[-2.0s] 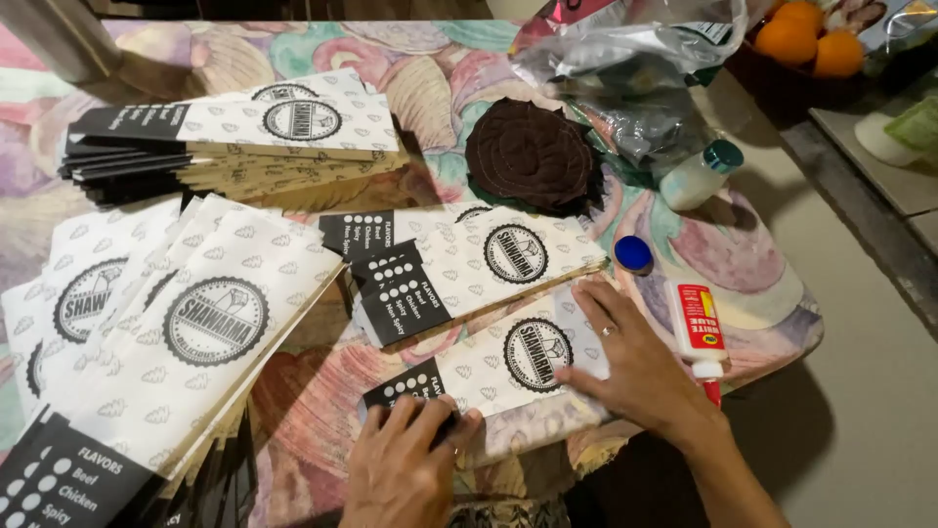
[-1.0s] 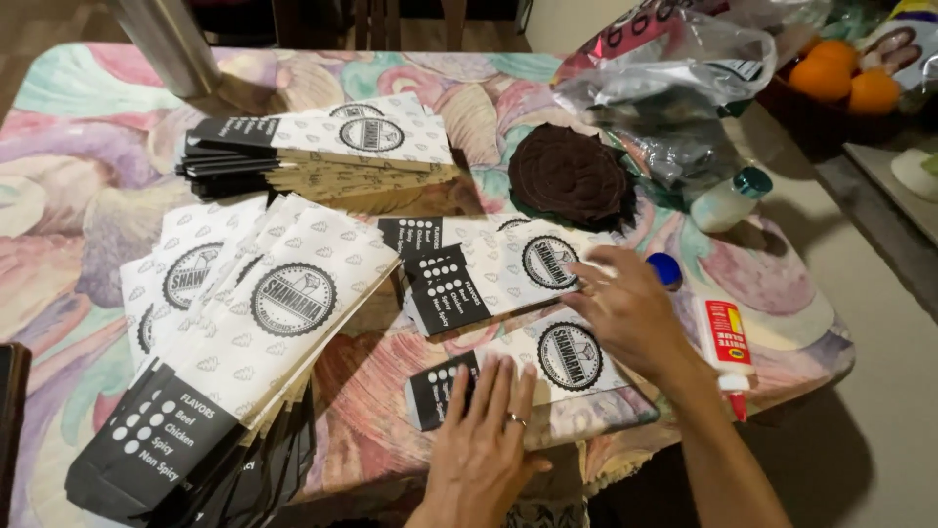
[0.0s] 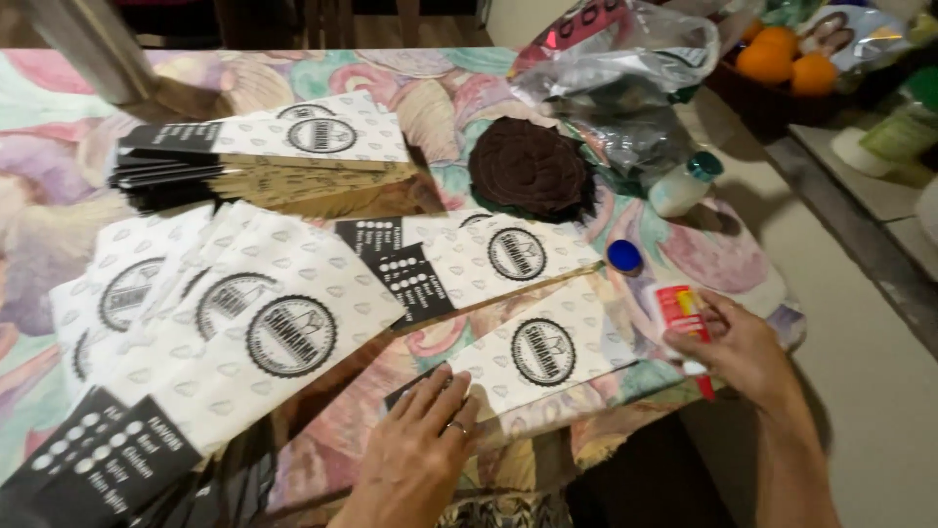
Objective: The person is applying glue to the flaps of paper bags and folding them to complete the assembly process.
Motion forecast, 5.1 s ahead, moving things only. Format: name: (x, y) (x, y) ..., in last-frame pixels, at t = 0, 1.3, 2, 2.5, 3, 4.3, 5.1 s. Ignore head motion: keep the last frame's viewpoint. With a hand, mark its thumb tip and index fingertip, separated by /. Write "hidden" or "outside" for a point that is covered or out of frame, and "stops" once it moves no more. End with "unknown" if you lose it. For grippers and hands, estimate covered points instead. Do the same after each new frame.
white glue bottle with red nozzle: (682, 323) (711, 351) (501, 411) (695, 313) (687, 308) stops
printed shawarma paper bag: (506, 367) (525, 366) (528, 348) (510, 367) stops
left hand: (478, 437)/(477, 397) (446, 383)/(449, 383) (455, 364)/(451, 369) (472, 437)/(482, 410) (473, 433)/(476, 420) (453, 483)/(441, 437) (492, 397)/(484, 379)
right hand: (671, 338)/(694, 292) (709, 364)/(736, 343) (497, 439)/(507, 397) (697, 299)/(730, 283) (595, 391)/(588, 371) (605, 371)/(593, 350) (555, 376)/(563, 302)

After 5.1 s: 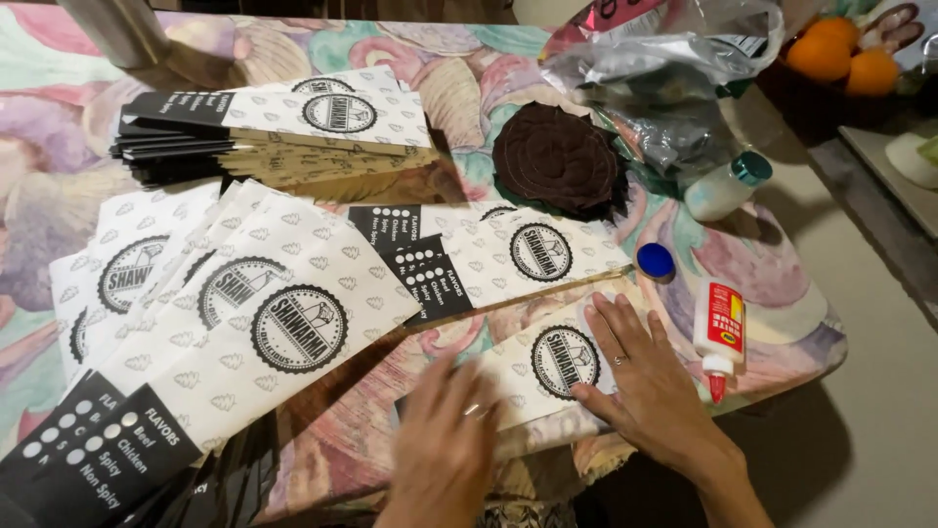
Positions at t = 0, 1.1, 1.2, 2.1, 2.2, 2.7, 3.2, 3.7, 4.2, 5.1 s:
printed shawarma paper bag: (528, 374) (509, 421) (494, 425) (222, 335) stops
printed shawarma paper bag: (506, 263) (506, 263) (503, 261) (523, 371) (521, 370) (524, 368) (525, 368) (522, 369) (527, 365) (523, 373)
left hand: (506, 406)/(499, 387) (519, 452)/(501, 408) (450, 466)/(440, 425) (485, 445)/(485, 425) (478, 442)/(482, 426) (475, 437)/(475, 420) (482, 446)/(486, 423) (484, 444)/(486, 418) (499, 398)/(496, 379) (454, 416)/(412, 369)
right hand: (573, 387)/(587, 308) (605, 305)/(608, 276) (600, 289)/(594, 257) (638, 405)/(630, 380) (637, 404)/(625, 382) (636, 404)/(629, 384) (628, 403)/(631, 384) (558, 397)/(542, 360) (556, 394)/(532, 321) (588, 378)/(610, 303)

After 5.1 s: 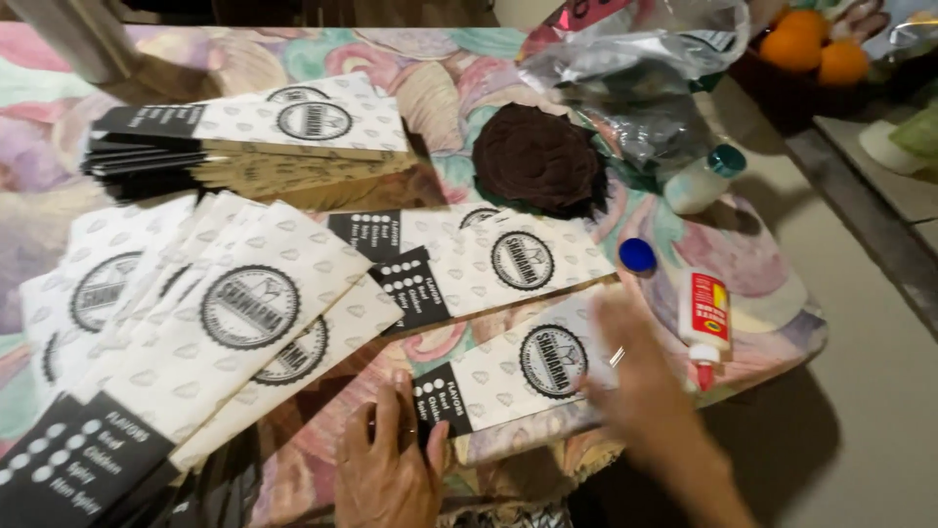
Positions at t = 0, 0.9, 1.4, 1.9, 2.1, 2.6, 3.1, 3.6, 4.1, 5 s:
white glue bottle with red nozzle: (706, 315) (706, 314) (709, 368) (733, 362) (732, 367) (586, 403) (513, 402) (592, 460) (700, 351) (709, 333)
printed shawarma paper bag: (513, 374) (513, 368) (521, 366) (521, 366) (520, 366) (532, 355) (536, 346) (521, 367) (495, 396) (204, 336)
printed shawarma paper bag: (487, 271) (487, 271) (487, 271) (487, 271) (487, 271) (487, 271) (487, 271) (487, 271) (487, 271) (511, 367)
left hand: (445, 420)/(401, 376) (467, 438)/(456, 402) (444, 382)/(439, 381) (440, 375)/(430, 378) (438, 377)/(431, 376) (447, 369)/(446, 375) (423, 396)/(434, 391) (479, 460)/(474, 420) (461, 456)/(442, 459) (450, 466)/(446, 416)
right hand: (579, 376)/(597, 300) (707, 319)/(732, 293) (712, 385)/(734, 358) (733, 382)/(755, 358) (730, 385)/(757, 364) (589, 422)/(617, 398) (526, 420)/(538, 382) (599, 460)/(591, 396) (696, 334)/(721, 311) (581, 420)/(564, 381)

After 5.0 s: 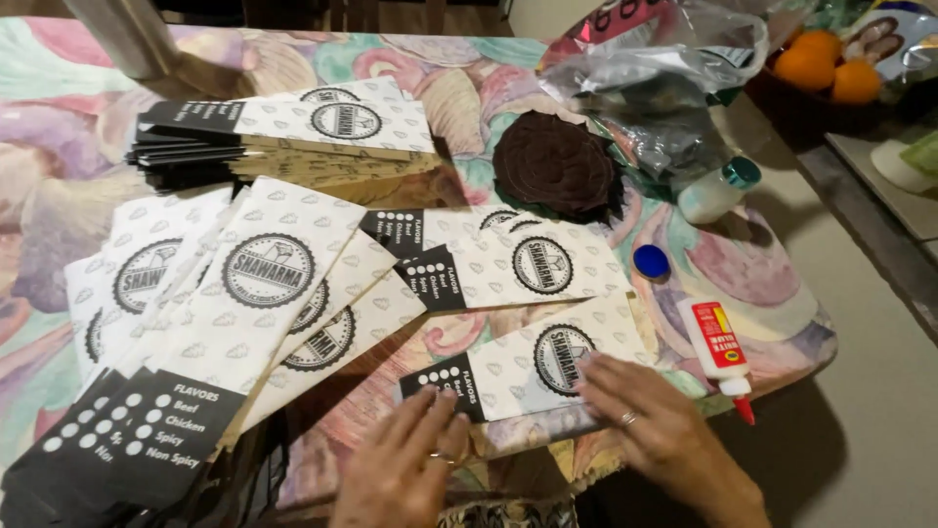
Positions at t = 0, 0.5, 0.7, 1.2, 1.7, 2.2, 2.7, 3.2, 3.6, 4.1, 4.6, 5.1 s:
white glue bottle with red nozzle: (717, 345) (717, 345) (717, 345) (717, 345) (717, 345) (717, 345) (717, 345) (717, 345) (717, 345) (721, 358) (718, 384) (743, 382)
left hand: (464, 465)/(462, 416) (455, 452)/(461, 425) (461, 448)/(463, 426) (471, 447)/(482, 421) (516, 417)/(502, 413) (509, 409)/(502, 346) (528, 393)/(504, 346) (413, 449)/(383, 438) (443, 440)/(454, 403) (428, 442)/(453, 403) (431, 408)/(429, 389) (427, 400)/(426, 385)
right hand: (592, 426)/(579, 386) (634, 405)/(620, 388) (629, 406)/(623, 388) (635, 404)/(598, 395) (554, 406)/(584, 391) (572, 406)/(590, 305) (557, 392)/(555, 318) (553, 405)/(559, 316) (584, 382)/(588, 311) (707, 353)/(720, 338) (708, 403)/(738, 371) (735, 396)/(782, 375)

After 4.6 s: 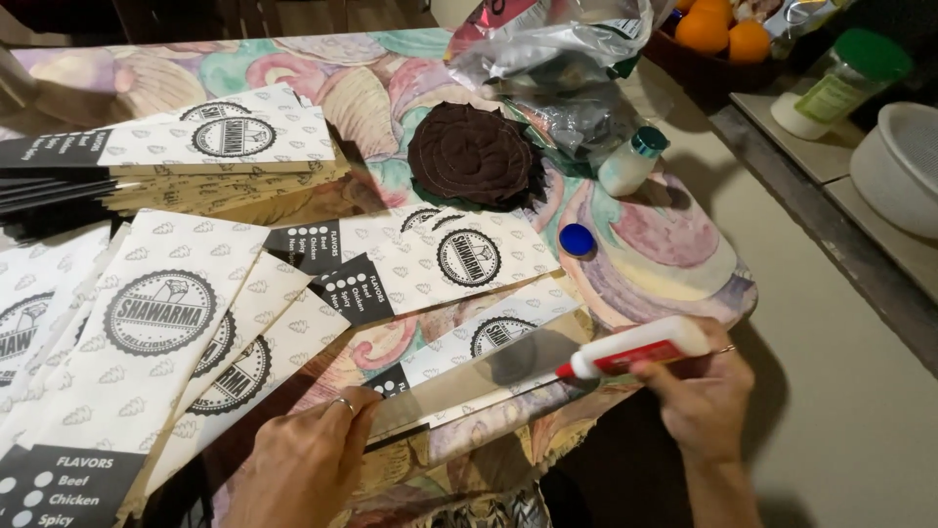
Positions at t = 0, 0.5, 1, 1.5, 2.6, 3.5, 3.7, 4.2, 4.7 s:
white glue bottle with red nozzle: (640, 349) (668, 341) (602, 367) (452, 416) (683, 353) (656, 310) (656, 310) (664, 304) (684, 317)
printed shawarma paper bag: (469, 374) (480, 366) (469, 359) (477, 347) (468, 368) (168, 328) (145, 362) stops
printed shawarma paper bag: (437, 270) (437, 270) (437, 270) (437, 270) (437, 270) (438, 275) (460, 355) (464, 362) (470, 359)
left hand: (370, 419)/(368, 400) (364, 413)/(361, 397) (364, 405)/(367, 395) (366, 399)/(369, 401) (431, 471)/(424, 419) (61, 414)/(67, 470) (34, 423)/(25, 402) (410, 436)/(409, 400) (407, 432)/(405, 411)
right hand: (637, 368)/(661, 332) (666, 356)/(704, 329) (601, 378)/(632, 347) (460, 438)/(486, 398) (685, 345)/(675, 311) (518, 301)/(482, 284) (547, 373)/(510, 360) (646, 326)/(677, 275) (685, 319)/(701, 305)

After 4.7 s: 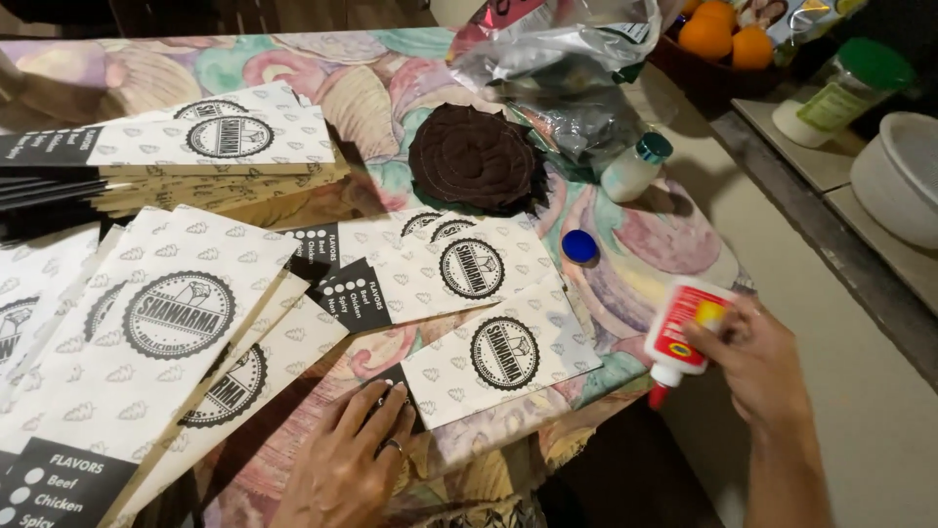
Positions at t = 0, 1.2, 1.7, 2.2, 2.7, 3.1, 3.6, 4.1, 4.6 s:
white glue bottle with red nozzle: (686, 329) (651, 320) (651, 320) (651, 320) (651, 320) (651, 320) (657, 316) (713, 329) (756, 354)
left hand: (404, 444)/(403, 421) (418, 459)/(403, 446) (455, 436)/(442, 421) (494, 381)/(452, 346) (373, 438)/(327, 402) (373, 446)/(322, 414) (393, 448)/(369, 392) (400, 447)/(414, 426) (405, 409)/(408, 417)
right hand: (687, 330)/(703, 316) (567, 409)/(553, 378) (528, 391)/(533, 378) (531, 400)/(499, 320) (537, 391)/(517, 305) (490, 520)/(463, 372) (666, 345)/(675, 305) (702, 342)/(714, 311) (757, 365)/(768, 348)

